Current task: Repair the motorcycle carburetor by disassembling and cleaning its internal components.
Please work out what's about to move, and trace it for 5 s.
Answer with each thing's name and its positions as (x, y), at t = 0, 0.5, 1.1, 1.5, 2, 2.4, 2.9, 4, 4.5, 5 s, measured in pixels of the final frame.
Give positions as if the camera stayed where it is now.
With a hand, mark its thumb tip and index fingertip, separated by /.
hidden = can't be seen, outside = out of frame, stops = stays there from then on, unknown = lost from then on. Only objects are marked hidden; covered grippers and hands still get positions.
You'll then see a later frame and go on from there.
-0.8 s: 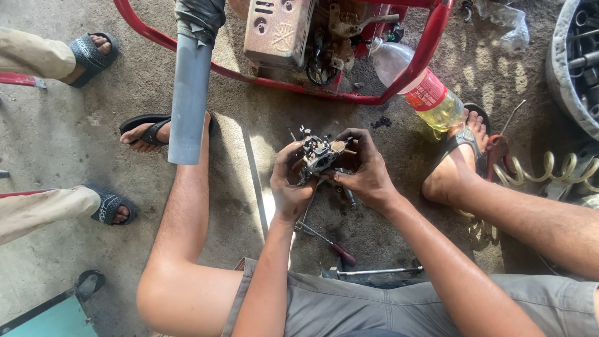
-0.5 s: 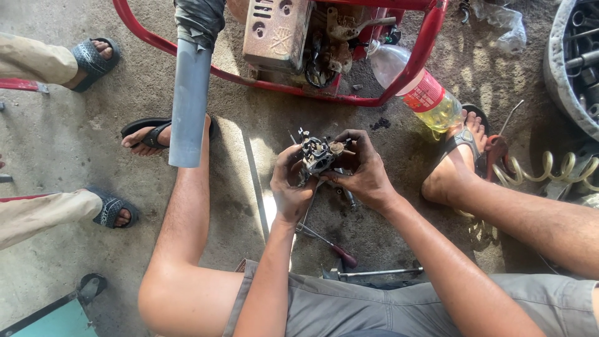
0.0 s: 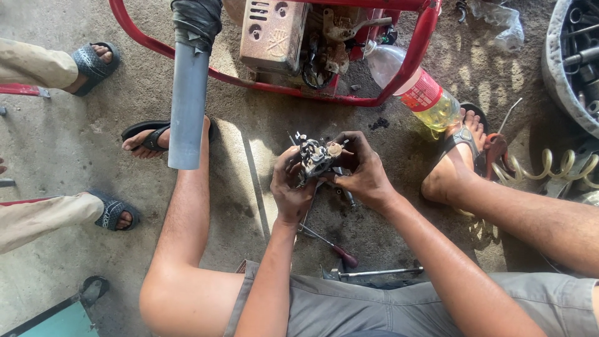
metal carburetor: (317, 156) (321, 155) (322, 155) (322, 156) (316, 163) (309, 164) (289, 168) (295, 171) (288, 170) (300, 170)
small metal bolt: hidden hidden hidden hidden hidden hidden hidden (316, 197) (321, 202) (316, 179)
left hand: (325, 171)/(296, 150) (331, 174)/(305, 147) (330, 173)/(303, 147) (282, 160)/(304, 153) (304, 165)/(295, 138) (301, 159)/(303, 156) (275, 160)/(290, 155) (287, 174)/(291, 157) (275, 172)/(278, 158) (291, 170)/(291, 158)
right hand: (320, 177)/(336, 143) (330, 161)/(335, 143) (330, 160)/(333, 132) (332, 164)/(335, 125) (325, 170)/(328, 129) (316, 166)/(318, 138) (342, 227)/(338, 221) (313, 205)/(314, 204) (323, 203)/(317, 196) (321, 182)/(320, 180)

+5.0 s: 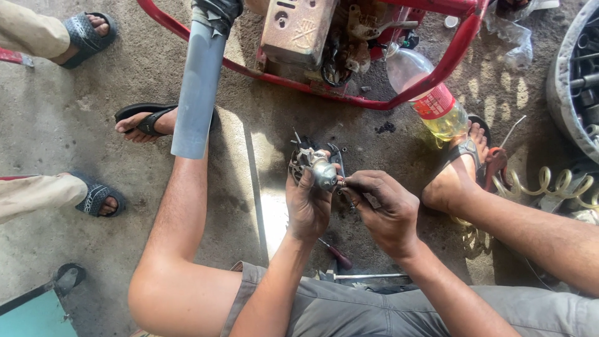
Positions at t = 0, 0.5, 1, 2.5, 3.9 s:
metal carburetor: (316, 169) (322, 171) (328, 174) (335, 178) (338, 178)
left hand: (308, 169)/(307, 156) (317, 171)/(313, 161) (331, 182)/(319, 166) (341, 183)/(330, 165) (344, 178)/(332, 163)
right hand: (345, 184)/(346, 182) (349, 187)/(347, 186) (362, 178)/(354, 199) (361, 180)/(351, 202) (362, 174)/(352, 201)

